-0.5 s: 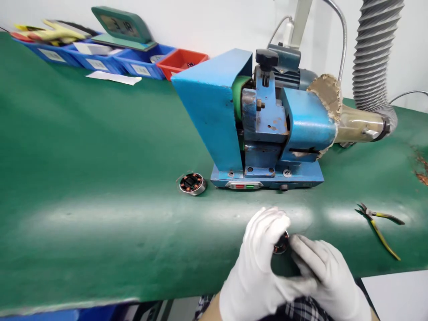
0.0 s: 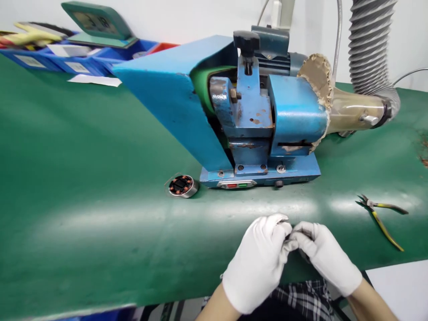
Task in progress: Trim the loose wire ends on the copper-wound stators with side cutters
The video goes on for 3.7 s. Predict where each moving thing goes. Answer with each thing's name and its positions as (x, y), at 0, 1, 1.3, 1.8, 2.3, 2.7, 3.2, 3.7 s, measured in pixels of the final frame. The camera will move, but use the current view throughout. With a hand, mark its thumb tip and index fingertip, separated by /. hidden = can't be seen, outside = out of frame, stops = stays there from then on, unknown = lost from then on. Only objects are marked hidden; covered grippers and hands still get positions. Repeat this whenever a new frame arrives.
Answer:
copper-wound stator: (288, 239) (277, 240) (281, 248) (282, 262) (281, 275) (280, 254) (268, 241) hidden
left hand: (280, 246)/(291, 237) (286, 248)/(284, 222) (289, 262)/(292, 256) (289, 267)/(291, 237) (282, 277)/(289, 254) (268, 247)/(289, 238) (276, 252)/(278, 234) (298, 249)/(306, 236)
right hand: (290, 235)/(291, 249) (301, 232)/(285, 235) (299, 240)/(297, 253) (299, 246)/(297, 264) (297, 252)/(300, 268) (289, 229)/(289, 250) (345, 213)/(328, 213) (365, 210)/(374, 199)

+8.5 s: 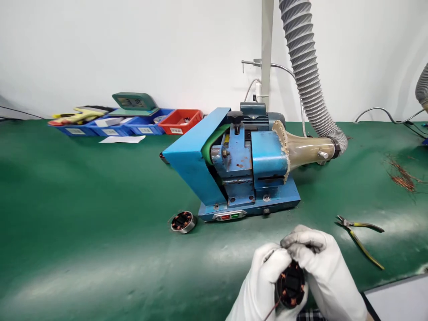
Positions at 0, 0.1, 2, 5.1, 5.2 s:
copper-wound stator: (291, 284) (290, 291) (295, 293) (292, 300) (294, 299)
yellow-handled side cutters: (354, 232) (354, 232) (348, 287) (376, 210) (375, 208)
left hand: (289, 285)/(291, 255) (291, 282)/(292, 253) (308, 309)/(306, 257) outside/(306, 269) (314, 316)/(305, 262)
right hand: (283, 256)/(286, 253) (317, 224)/(311, 226) (322, 289)/(303, 266) (367, 209)/(372, 212) (368, 206)/(379, 207)

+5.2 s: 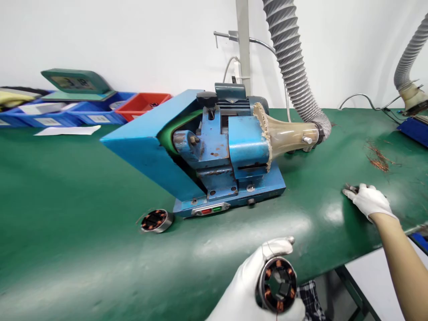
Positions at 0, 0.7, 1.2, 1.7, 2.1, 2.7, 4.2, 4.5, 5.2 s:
copper-wound stator: (278, 284) (293, 256) (303, 198) (310, 154) stops
copper-wound stator: (156, 221) (156, 221) (156, 221) (228, 269) (259, 258) (263, 255) (258, 257) (258, 257) hidden
left hand: (295, 301)/(287, 251) (269, 223)/(284, 239) (174, 258)/(157, 245) (226, 285)/(222, 233) (272, 270)/(253, 227) (274, 268)/(256, 228) (270, 264)/(263, 243) (269, 263)/(263, 243) (287, 298)/(266, 233)
right hand: (348, 189)/(358, 189) (280, 265)/(291, 236) unknown

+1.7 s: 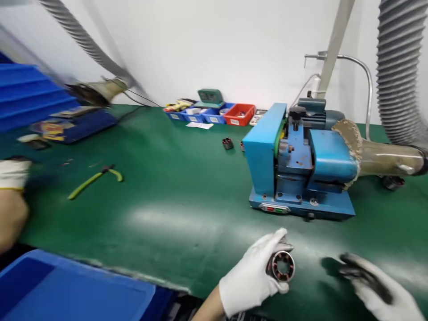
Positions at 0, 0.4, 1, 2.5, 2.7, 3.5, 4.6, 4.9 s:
copper-wound stator: (282, 266) (315, 272) (319, 272) (315, 272) (314, 271) hidden (323, 279) (317, 274)
left hand: (278, 279)/(282, 229) (324, 294)/(313, 237) (328, 293)/(316, 240) (326, 287)/(323, 259) (326, 285)/(323, 260) outside/(337, 252) (325, 283)/(329, 273) (326, 290)/(323, 258)

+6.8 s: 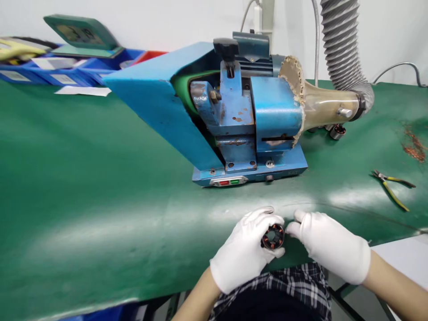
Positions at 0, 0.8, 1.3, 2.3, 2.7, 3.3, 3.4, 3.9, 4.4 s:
copper-wound stator: (273, 236) hidden hidden (263, 242) (273, 240) (298, 235) (297, 237) (295, 243) (294, 249)
yellow-handled side cutters: (389, 184) (400, 189) (388, 182) (364, 167) (401, 158) (371, 206) stops
left hand: (279, 252)/(283, 229) (281, 240)/(292, 242) (291, 243)/(297, 249) (254, 249)/(256, 212) unknown
right hand: (300, 232)/(293, 243) (381, 191)/(388, 191) unknown

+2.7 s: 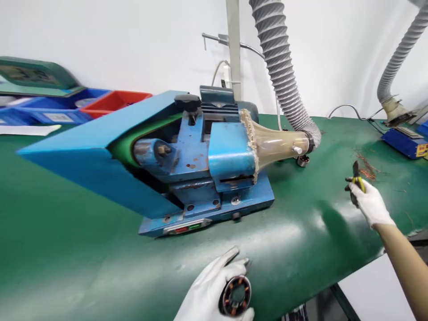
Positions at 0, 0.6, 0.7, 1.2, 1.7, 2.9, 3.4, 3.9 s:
copper-wound stator: (241, 300) (260, 291) (258, 295) (257, 304) (262, 309) (259, 305) outside outside
yellow-handled side cutters: (358, 182) (326, 243) (326, 243) (326, 243) (326, 243) (328, 232) (308, 294) (308, 305)
right hand: (352, 183)/(350, 181) (274, 303)/(266, 276) (259, 310)/(251, 309) (272, 319)/(270, 288) (282, 291)/(278, 264) (321, 239)/(332, 223) (295, 316)/(277, 292) (292, 320)/(275, 317)

